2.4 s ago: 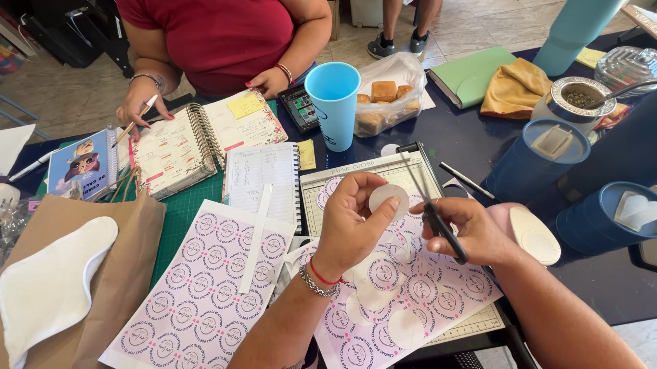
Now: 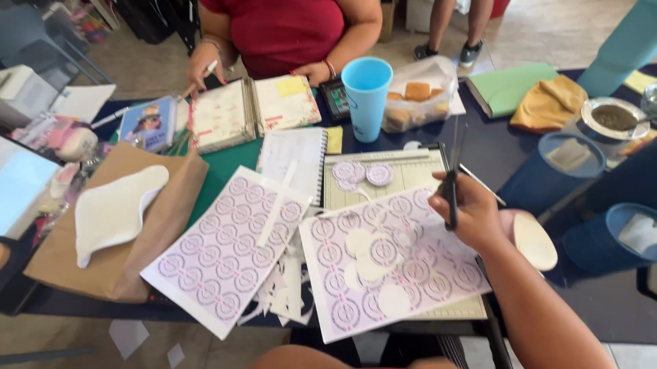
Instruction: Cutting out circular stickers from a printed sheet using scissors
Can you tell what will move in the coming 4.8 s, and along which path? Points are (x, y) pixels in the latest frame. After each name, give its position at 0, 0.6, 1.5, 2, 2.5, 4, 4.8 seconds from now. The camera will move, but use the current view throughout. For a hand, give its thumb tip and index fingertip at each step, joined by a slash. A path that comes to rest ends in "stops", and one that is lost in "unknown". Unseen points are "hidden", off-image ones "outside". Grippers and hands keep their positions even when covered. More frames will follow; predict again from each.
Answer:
black-handled scissors: (452, 182) (457, 179) (432, 243) (445, 208) (434, 206) (431, 207) (429, 205)
round printed sticker: hidden hidden hidden (379, 256) (378, 251) (407, 190) (407, 189)
right hand: (429, 198)/(435, 177) (447, 203)/(430, 185) (485, 260)/(409, 265) (486, 230)/(412, 222) (444, 234)/(408, 212) (417, 237)/(417, 226) (414, 234)/(417, 228)

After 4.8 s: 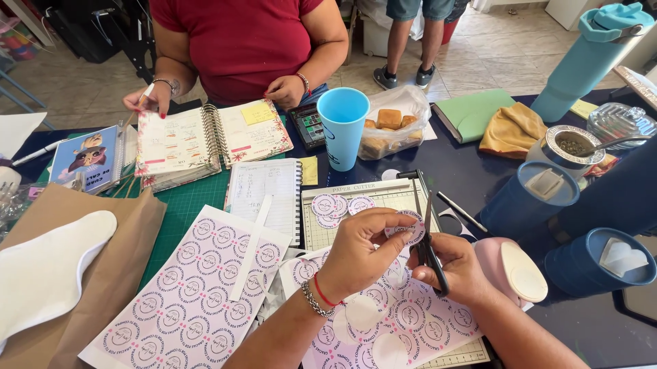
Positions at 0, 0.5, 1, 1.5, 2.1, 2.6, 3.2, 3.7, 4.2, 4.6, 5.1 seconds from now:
black-handled scissors: (426, 240) (426, 238) (426, 239) (422, 239) (421, 240) (419, 240) (418, 242) (415, 243) (414, 244) (413, 246) (421, 241)
round printed sticker: (407, 228) (408, 229) (408, 229) (405, 229) (403, 230) (400, 231) (397, 232) (393, 233) stops
left hand: (411, 234)/(417, 223) (415, 235)/(419, 225) (412, 233)/(418, 222) (407, 235)/(416, 224) (405, 235)/(414, 226) (401, 237)/(409, 227) (400, 237)/(409, 225) (394, 239)/(405, 228) stops

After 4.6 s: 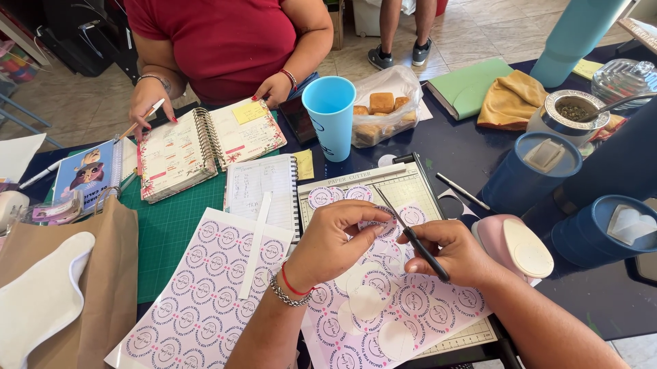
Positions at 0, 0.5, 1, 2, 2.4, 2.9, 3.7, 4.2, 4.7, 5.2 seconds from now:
black-handled scissors: (408, 231) (414, 225) (412, 226) (426, 217) (416, 230) (421, 222) stops
round printed sticker: (378, 221) (377, 220) (377, 218) (389, 215) (389, 210) (400, 212) stops
left hand: (379, 229)/(390, 216) (380, 227)/(389, 213) (382, 226)/(386, 192) (388, 224)/(396, 220) (390, 218)/(395, 209) (401, 221)/(402, 204) stops
right hand: (405, 268)/(405, 244) (410, 266)/(406, 238) (406, 267)/(401, 237) (425, 255)/(404, 232) (410, 271)/(396, 240) (406, 258)/(403, 242) stops

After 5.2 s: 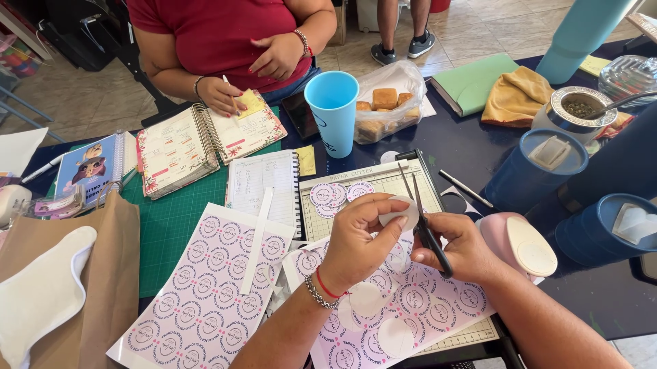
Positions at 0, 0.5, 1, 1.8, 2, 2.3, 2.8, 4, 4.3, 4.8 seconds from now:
black-handled scissors: (421, 219) (421, 219) (421, 220) (417, 222) (417, 222) (416, 222) (415, 223) (412, 227) (411, 228) (438, 207)
round printed sticker: (399, 213) (399, 213) (397, 213) (394, 215) (394, 216) (392, 217) (390, 218) (385, 220) (384, 222) (396, 220)
left hand: (402, 217)/(405, 205) (403, 220)/(404, 205) (402, 219)/(406, 204) (396, 221)/(400, 207) (396, 221)/(400, 207) (394, 222)/(399, 208) (392, 222)/(398, 209) (385, 226)/(393, 212) (386, 227)/(394, 213) (394, 218)/(400, 217)
right hand: (409, 257)/(415, 244) (410, 256)/(416, 243) (411, 255)/(415, 241) (408, 256)/(413, 240) (408, 255)/(414, 241) (410, 257)/(411, 236) (410, 258)/(411, 235) (409, 264)/(411, 241) (409, 264)/(411, 242) (425, 247)/(413, 218)

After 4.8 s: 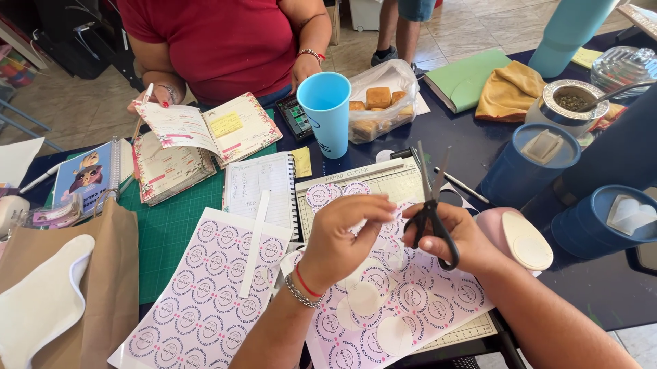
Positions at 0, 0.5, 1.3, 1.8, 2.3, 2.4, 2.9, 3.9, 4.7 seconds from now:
black-handled scissors: (430, 204) (430, 206) (419, 217) (404, 247) (428, 254) (437, 226) (423, 223) (449, 200) (414, 223)
round printed sticker: (387, 219) (388, 211) (320, 194) (315, 202) stops
round printed sticker: hidden hidden hidden hidden hidden hidden (387, 258) (404, 222) (390, 213)
left hand: (386, 217)/(391, 216) (382, 218)/(387, 227) (318, 197)/(324, 176) (384, 223)/(364, 162) (367, 215)/(366, 219) (377, 248)/(368, 253) (384, 297)/(372, 267) (403, 230)/(396, 217) (390, 211)/(388, 215)
right hand: (418, 245)/(406, 216) (416, 247)/(407, 215) (436, 248)/(396, 230) (434, 274)/(394, 274) (463, 271)/(413, 274) (471, 254)/(416, 253) (449, 249)/(402, 244) (416, 231)/(423, 204) (406, 262)/(406, 246)

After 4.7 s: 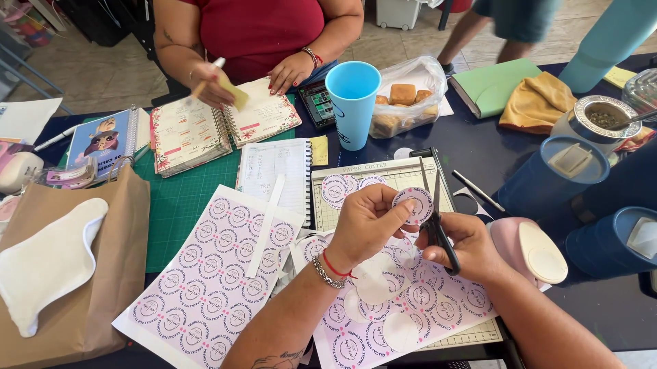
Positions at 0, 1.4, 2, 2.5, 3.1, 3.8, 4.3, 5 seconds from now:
right hand: (422, 256)/(422, 241) (420, 249)/(424, 239) (422, 250)/(427, 239) (420, 253)/(422, 232) (420, 253)/(422, 230) (419, 254)/(421, 231) (420, 254)/(422, 232) (424, 254)/(418, 226)

